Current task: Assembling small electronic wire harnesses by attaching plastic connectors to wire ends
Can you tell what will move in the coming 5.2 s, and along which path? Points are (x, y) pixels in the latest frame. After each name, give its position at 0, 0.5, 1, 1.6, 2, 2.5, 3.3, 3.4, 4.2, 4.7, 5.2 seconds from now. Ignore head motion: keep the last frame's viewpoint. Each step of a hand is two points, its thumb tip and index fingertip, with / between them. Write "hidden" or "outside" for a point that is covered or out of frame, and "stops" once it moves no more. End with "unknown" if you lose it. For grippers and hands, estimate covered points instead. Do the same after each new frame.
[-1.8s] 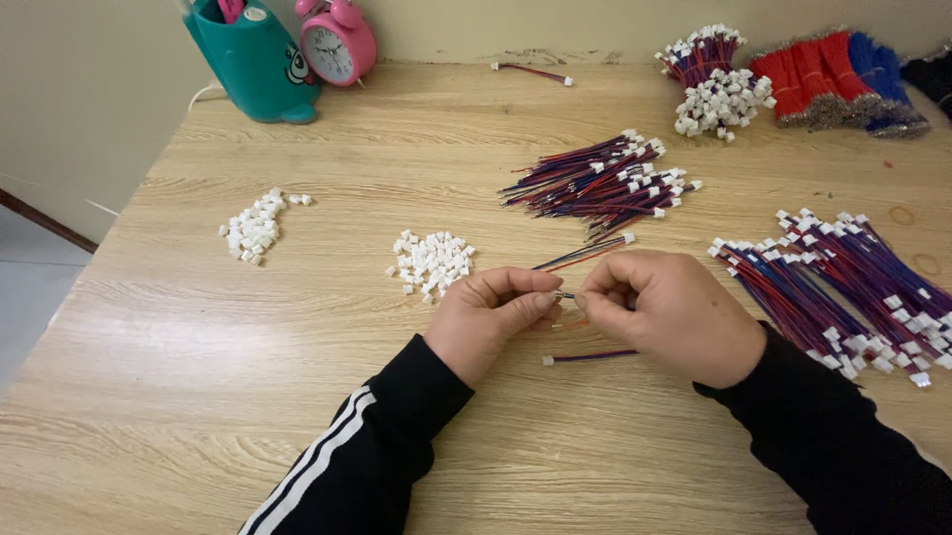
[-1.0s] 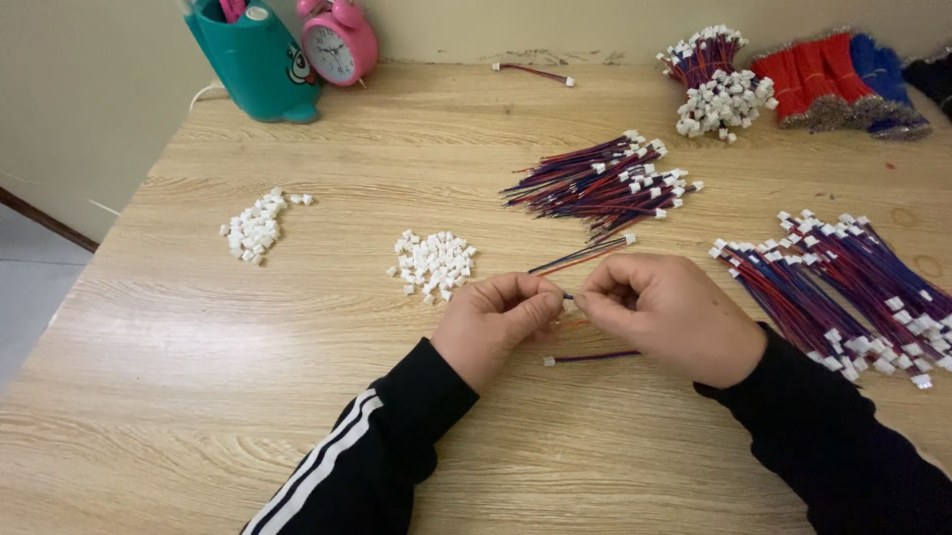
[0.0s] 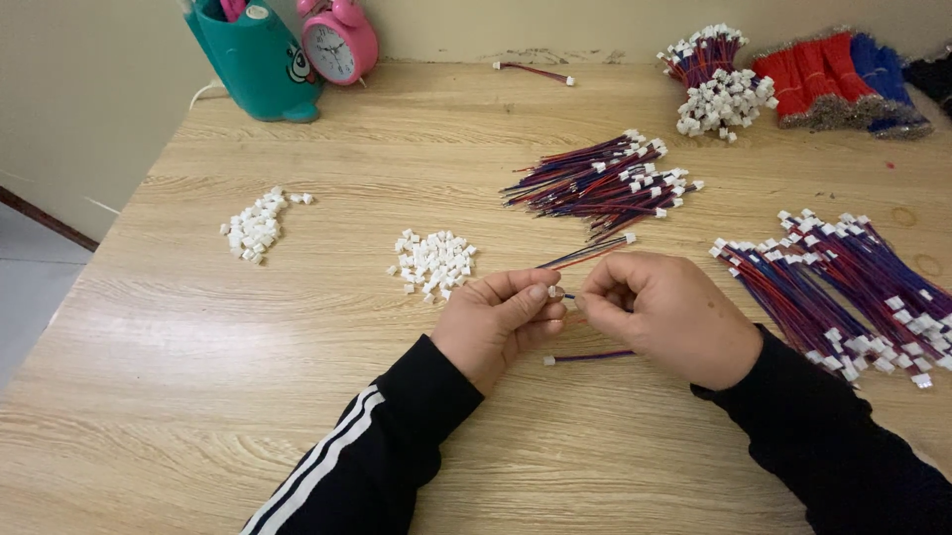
red, blue and black wire harness: (573, 296) (574, 295) (573, 297) (575, 300) (572, 303) (570, 294) (572, 295) (572, 295) (570, 297) (567, 298) (603, 342)
small white plastic connector: (553, 291) (557, 293) (557, 294) (560, 298) (559, 294) (558, 290) (554, 296) (553, 296) (553, 298) (547, 317) (541, 336)
right hand: (583, 304)/(587, 308) (582, 304)/(588, 308) (582, 306)/(592, 310) (584, 308)/(593, 313) (580, 310)/(591, 315) (571, 292)/(564, 290) (583, 297)/(596, 304) (583, 298)/(595, 302) (585, 301)/(601, 307) (575, 301)/(586, 306) (655, 242)/(655, 230)

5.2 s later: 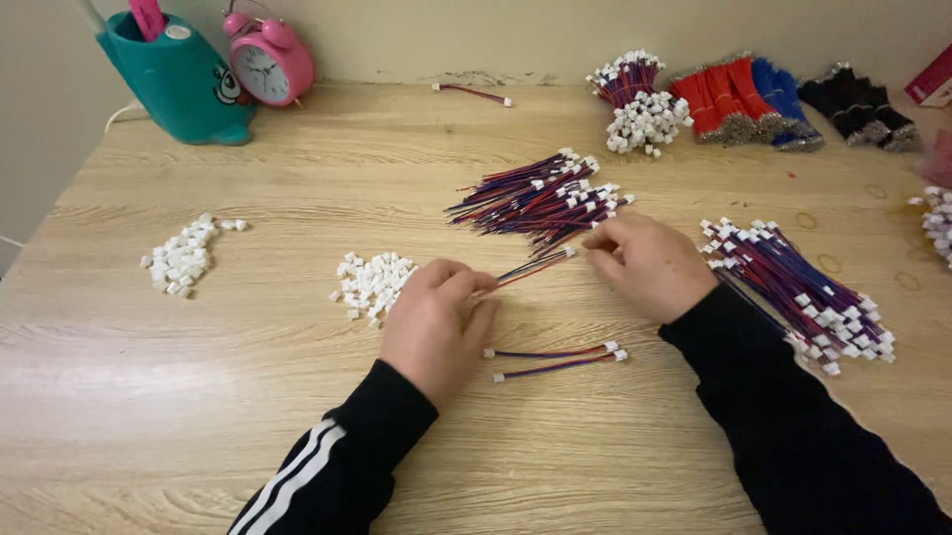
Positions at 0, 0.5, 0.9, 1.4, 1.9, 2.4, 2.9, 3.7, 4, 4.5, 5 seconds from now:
red, blue and black wire harness: (530, 269) (537, 275) (508, 308) (501, 278) (494, 320) (492, 308) (482, 316) (491, 311) (496, 308) (490, 314) (489, 314)
left hand: (495, 307)/(492, 287) (510, 304)/(510, 268) (525, 300)/(535, 286) (469, 289)/(470, 306) (502, 314)/(505, 314) (496, 302)/(498, 301) (498, 307)/(497, 305) (426, 273)/(410, 275) (429, 278)/(430, 272) (441, 299)/(437, 290) (486, 317)/(486, 304)
right hand: (590, 256)/(590, 244) (568, 271)/(571, 262) (536, 304)/(531, 298) (578, 267)/(578, 244) (516, 310)/(516, 316) (526, 297)/(526, 306) (523, 304)/(514, 308) (520, 301)/(527, 315) (522, 302)/(527, 314) (522, 309)/(521, 316) (518, 310)/(519, 316)

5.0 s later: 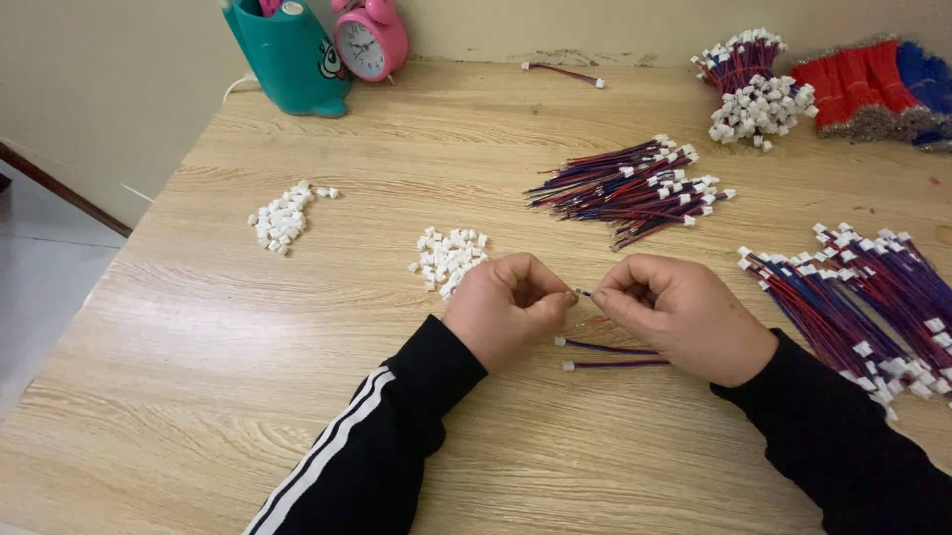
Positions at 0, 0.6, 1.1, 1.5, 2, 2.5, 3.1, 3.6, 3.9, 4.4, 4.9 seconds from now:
red, blue and black wire harness: (589, 294) (595, 293) (591, 298) (594, 295) (594, 297) (598, 300) (595, 304) (591, 303) (611, 298) (594, 295) (592, 295)
left hand: (562, 301)/(563, 288) (584, 310)/(581, 287) (577, 297)/(576, 297) (570, 292)/(572, 284) (574, 298)/(575, 278) (577, 303)/(574, 281) (579, 310)/(577, 286) (581, 306)/(575, 281) (571, 294)/(566, 266) stops

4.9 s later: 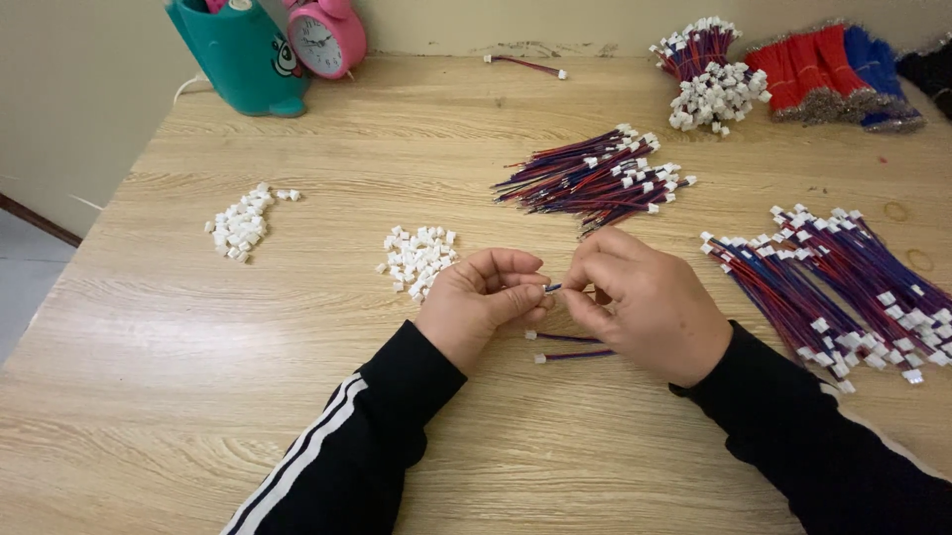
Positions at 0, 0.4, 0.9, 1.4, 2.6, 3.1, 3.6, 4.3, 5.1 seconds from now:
red, blue and black wire harness: (558, 288) (553, 291) (609, 319) (583, 332) stops
red, blue and black wire harness: hidden hidden (614, 200) (611, 199) (589, 250) (553, 279) (552, 266) (545, 264) (544, 270)
small white plastic connector: (543, 288) (542, 300) (542, 314) (541, 329) stops
left hand: (540, 292)/(535, 266) (542, 294)/(534, 269) (553, 308)/(559, 285) (549, 293)/(557, 273) (523, 267)/(526, 278) (536, 286)/(541, 295) (528, 261)/(539, 264) (525, 263)/(535, 269) (524, 269)/(528, 273)
right hand: (565, 290)/(579, 301) (557, 294)/(568, 298) (650, 212)/(652, 194) (678, 195)/(675, 185) (649, 247)/(635, 230) (558, 282)/(563, 266) (577, 267)/(573, 270) (566, 255)/(558, 266) (553, 270)/(557, 283)

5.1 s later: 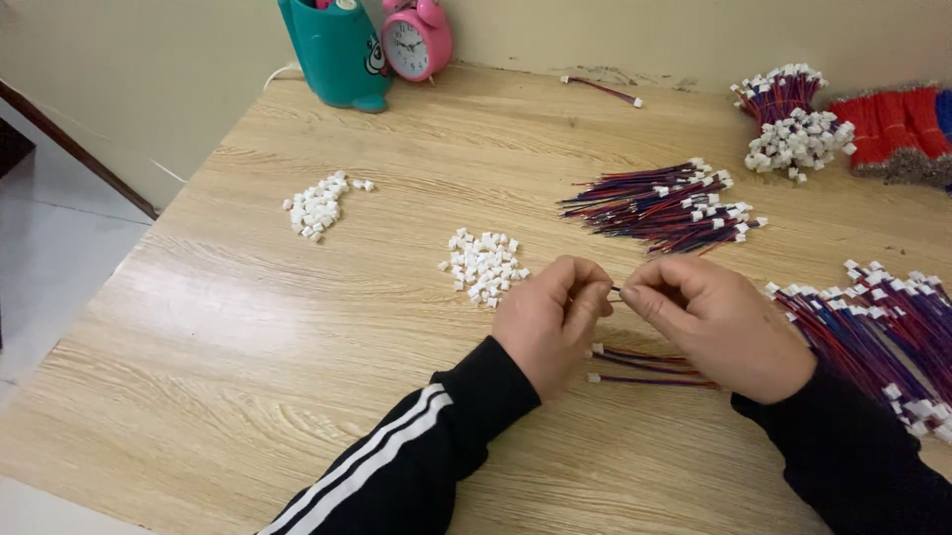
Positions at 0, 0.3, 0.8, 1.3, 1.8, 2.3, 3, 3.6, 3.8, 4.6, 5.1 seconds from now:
small white plastic connector: hidden hidden hidden (587, 278) (595, 289) stops
left hand: (601, 285)/(603, 290) (469, 253)/(457, 231) (445, 259)/(439, 258) (580, 269)/(593, 262) (586, 279)/(598, 281) (591, 282)/(601, 283) stops

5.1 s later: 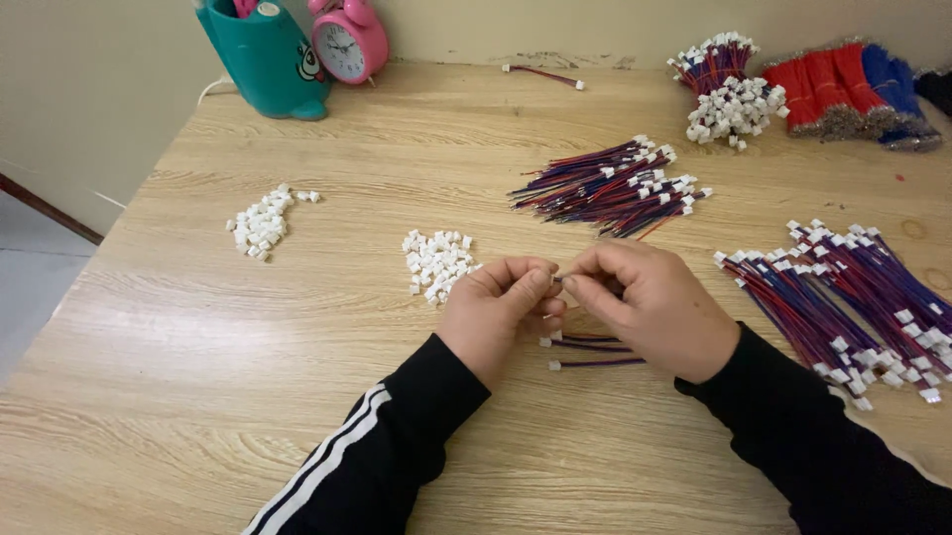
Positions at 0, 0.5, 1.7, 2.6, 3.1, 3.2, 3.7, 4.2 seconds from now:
red, blue and black wire harness: (562, 279) (560, 277) (567, 283) (612, 308) (605, 312) stops
red, blue and black wire harness: hidden hidden hidden (634, 216) (638, 242) (622, 256) (604, 263) (571, 287)
left hand: (545, 271)/(552, 269) (536, 267)/(547, 267) (547, 277)/(551, 276) (561, 295)/(555, 314) (562, 274)/(560, 255) (576, 277)/(570, 242) (566, 278)/(571, 294) (557, 289)/(560, 302)
right hand: (570, 281)/(566, 282) (568, 281)/(570, 287) (585, 276)/(587, 274) (673, 205)/(678, 195) (684, 199)/(694, 222) (666, 214)/(670, 235) (629, 236)/(635, 260) (581, 282)/(589, 271)

